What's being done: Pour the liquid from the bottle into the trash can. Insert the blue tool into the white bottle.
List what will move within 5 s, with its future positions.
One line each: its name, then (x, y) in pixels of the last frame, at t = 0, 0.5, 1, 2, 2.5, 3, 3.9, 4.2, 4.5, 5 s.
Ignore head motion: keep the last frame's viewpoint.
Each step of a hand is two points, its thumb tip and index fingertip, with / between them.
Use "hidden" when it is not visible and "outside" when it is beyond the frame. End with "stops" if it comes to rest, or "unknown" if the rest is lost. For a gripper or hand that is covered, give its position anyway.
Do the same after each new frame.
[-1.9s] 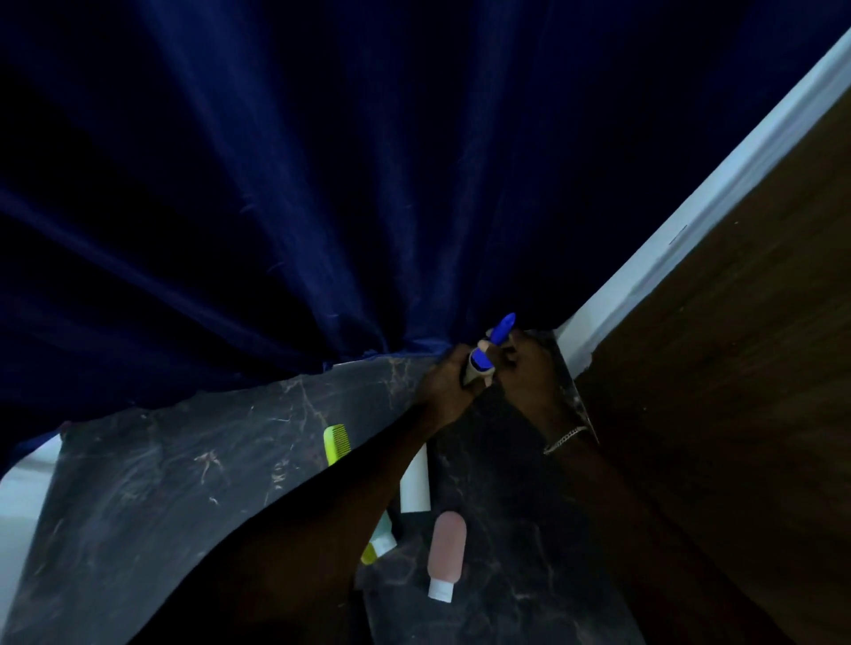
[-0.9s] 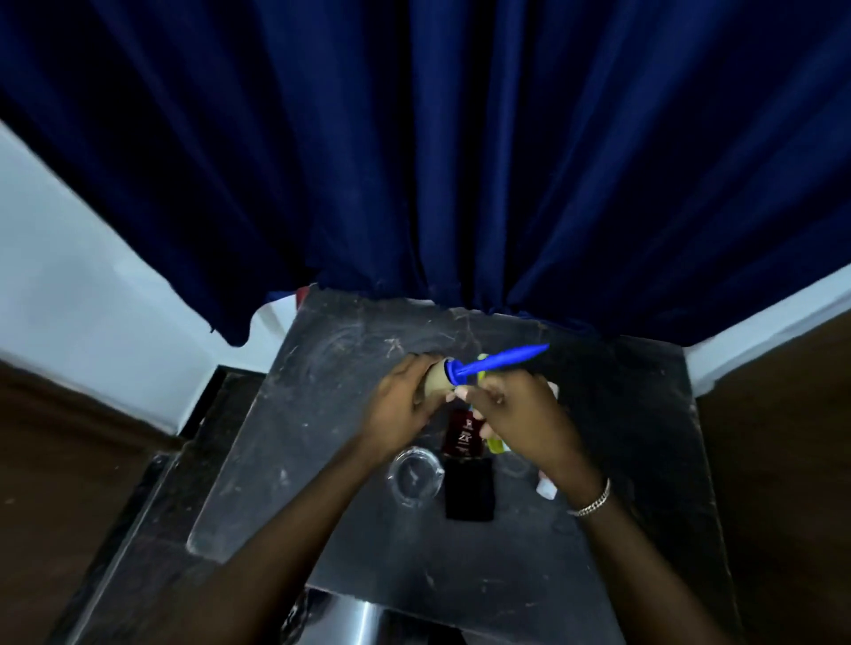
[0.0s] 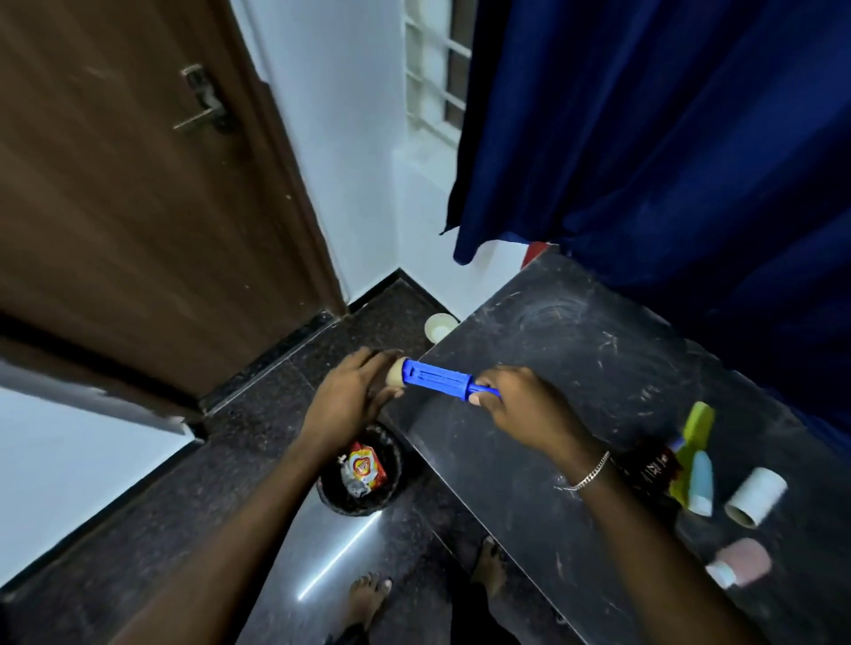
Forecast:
blue lint roller handle: (463, 386) (360, 416) (370, 458) (381, 465) (359, 464) (350, 470) (629, 522) (794, 562) outside outside
brown cardboard tube: (395, 374) (298, 418) (319, 463) (340, 466) (340, 466) hidden hidden hidden hidden hidden
left hand: (403, 388)/(401, 353) (310, 427)/(296, 418) (325, 454)/(315, 452) (343, 475)/(330, 460) (327, 479)/(314, 452) (326, 488)/(317, 442) (578, 495)/(581, 431) (728, 531)/(731, 467) (820, 554)/(818, 489) (823, 525)/(779, 494)
right hand: (477, 395)/(484, 393) (370, 436)/(369, 439) (374, 476)/(372, 473) (383, 479)/(383, 476) (358, 479)/(360, 478) (348, 490)/(349, 485) (623, 552)/(611, 540) (789, 596)/(779, 584) outside outside

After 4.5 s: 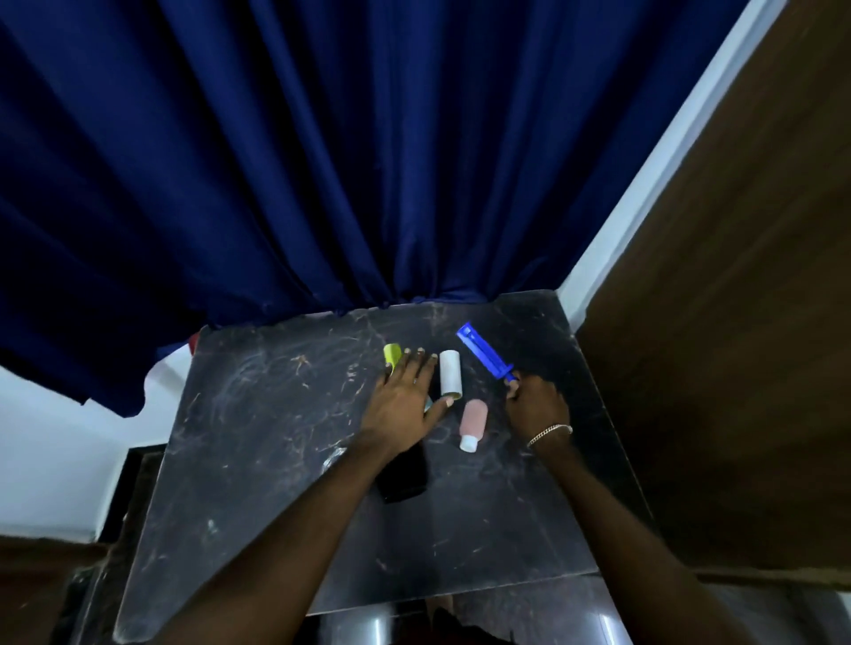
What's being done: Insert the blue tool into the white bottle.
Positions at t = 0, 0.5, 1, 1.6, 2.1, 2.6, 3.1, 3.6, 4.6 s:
blue lint roller handle: (501, 371) (518, 354) (518, 365) (522, 355) (462, 372) (449, 390) (442, 392) (430, 402) (431, 400)
white lint roll: (451, 374) (454, 366) (452, 368) (448, 345) (377, 365) (369, 387) (367, 396) (395, 404) (405, 395)
left hand: (449, 396)/(429, 355) (470, 362)/(448, 364) (467, 365)/(444, 361) (459, 352)/(444, 335) (382, 389)/(374, 353) (368, 410)/(368, 368) (366, 418)/(371, 373) (391, 426)/(402, 383) (397, 414)/(407, 356)
right hand: (511, 391)/(511, 388) (522, 372)/(525, 374) (525, 384)/(523, 380) (529, 379)/(522, 364) (478, 385)/(472, 370) (467, 397)/(452, 383) (458, 396)/(446, 389) (442, 406)/(441, 407) (445, 404)/(468, 413)

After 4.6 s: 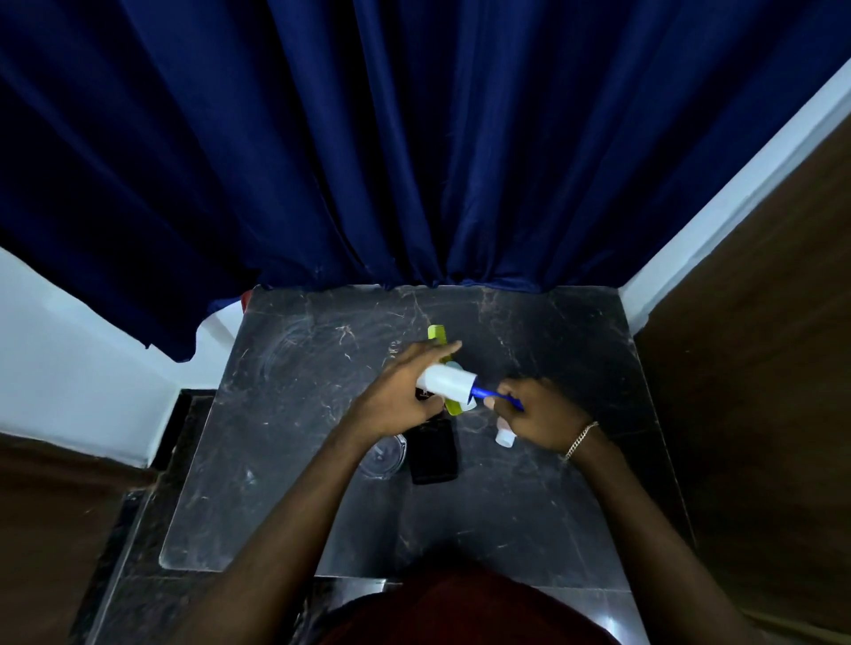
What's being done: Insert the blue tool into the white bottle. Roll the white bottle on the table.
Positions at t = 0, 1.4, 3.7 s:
blue lint roller handle: (476, 392) (584, 334) (546, 330)
white lint roll: (448, 382) (581, 309) (540, 304)
left hand: (440, 401)/(457, 344) (434, 346)/(411, 300) (455, 341)/(431, 301)
right hand: (491, 399)/(514, 412) (582, 345)/(595, 347) (548, 339)/(556, 341)

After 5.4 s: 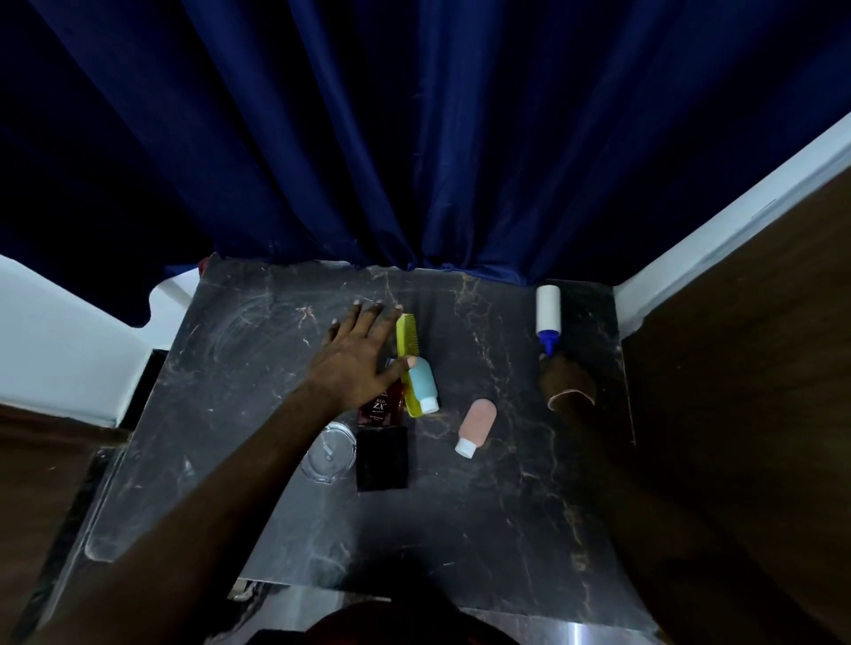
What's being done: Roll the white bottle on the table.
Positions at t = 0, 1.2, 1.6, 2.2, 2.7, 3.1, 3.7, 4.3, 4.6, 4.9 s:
blue lint roller handle: (548, 339) (516, 333) (526, 335) (541, 340) (497, 360) (526, 342) (550, 313) (567, 303) (564, 290) (561, 290)
white lint roll: (548, 309) (508, 304) (521, 306) (540, 308) (478, 324) (489, 338) (524, 341) (546, 323) (550, 309) (547, 310)
left hand: (412, 357)/(394, 304) (409, 357)/(390, 303) (406, 353)/(389, 300) (420, 362)/(407, 312) (448, 359)/(483, 304) (494, 365)/(502, 328) (537, 354)/(539, 328) (554, 333)/(554, 313) (559, 319)/(559, 301) (555, 318)/(556, 303)
right hand: (546, 357)/(556, 365) (520, 347)/(527, 351) unknown

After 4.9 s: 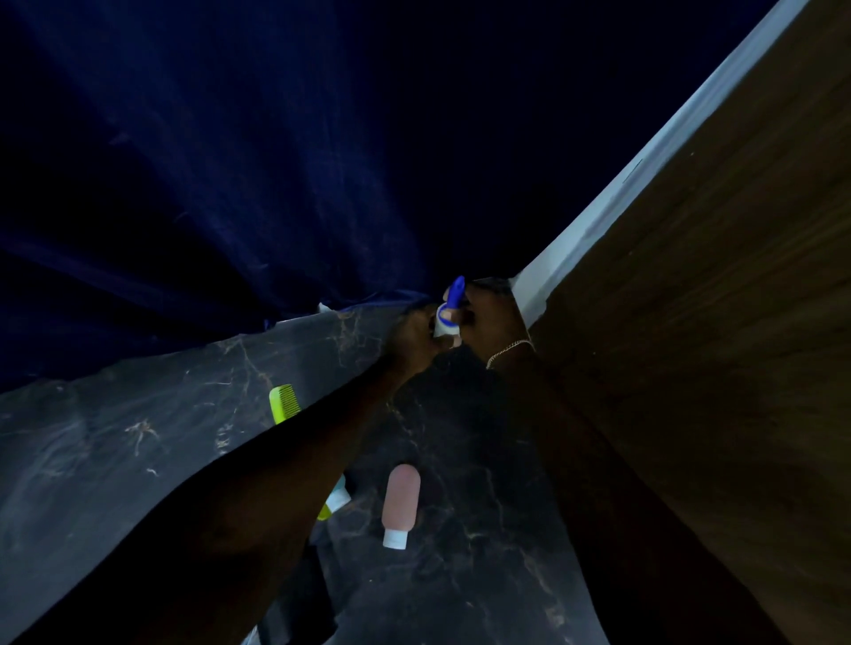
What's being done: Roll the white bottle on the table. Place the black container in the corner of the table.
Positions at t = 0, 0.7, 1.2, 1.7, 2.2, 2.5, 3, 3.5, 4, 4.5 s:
black mesh cup: (303, 609) (303, 609) (303, 609) (303, 609) (303, 609) (294, 608) (283, 623) (159, 609) outside outside
left hand: (454, 343)/(451, 323) (419, 364)/(407, 322) (394, 387)/(377, 338) (311, 517)/(290, 441) (264, 635)/outside (278, 625)/(262, 635) outside outside/(98, 643) outside outside
right hand: (452, 315)/(451, 299) (452, 319)/(461, 312) (450, 332)/(463, 314) (402, 468)/(447, 397) (292, 616)/(322, 592) (287, 625)/(302, 604) (283, 642)/(292, 610) outside/(187, 564) outside outside

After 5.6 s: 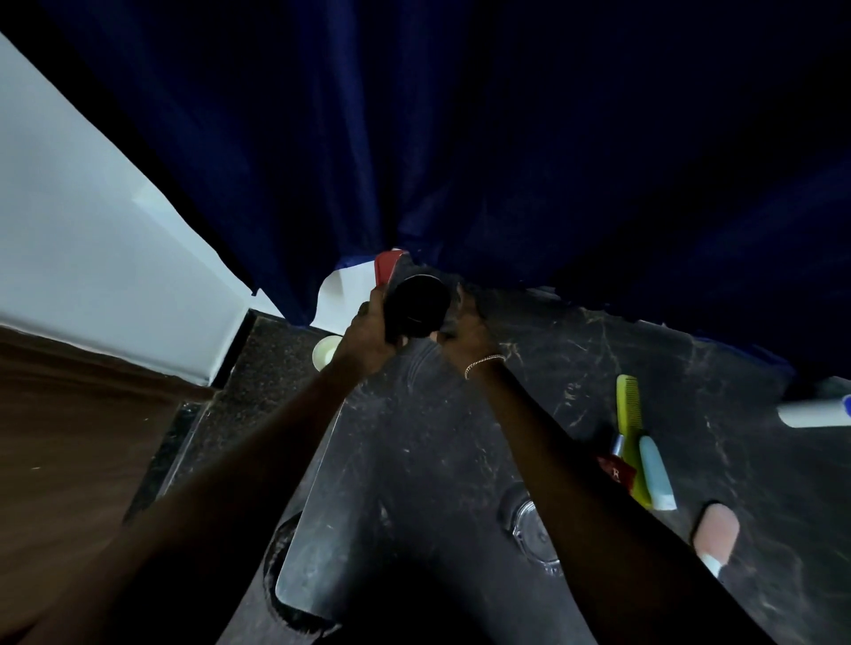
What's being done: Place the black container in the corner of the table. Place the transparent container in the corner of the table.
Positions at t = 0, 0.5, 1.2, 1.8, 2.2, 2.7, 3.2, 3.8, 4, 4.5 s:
clear glass dish: (537, 532) (537, 532) (537, 532) (543, 530) (512, 508) (441, 451) (407, 400) (398, 384) stops
left hand: (403, 341)/(385, 287) (444, 439)/(423, 379) (548, 535)/(527, 491) (533, 531)/(527, 523) (491, 516)/(485, 509) (418, 462)/(411, 458) (381, 412)/(377, 406) (372, 394)/(368, 383) (370, 396)/(367, 388) (381, 388)/(363, 397)
right hand: (437, 329)/(465, 283) (490, 449)/(516, 406) (594, 554)/(596, 539) (579, 561)/(579, 548) (543, 541)/(542, 529) (471, 472)/(471, 462) (433, 413)/(435, 401) (422, 395)/(425, 383) stops

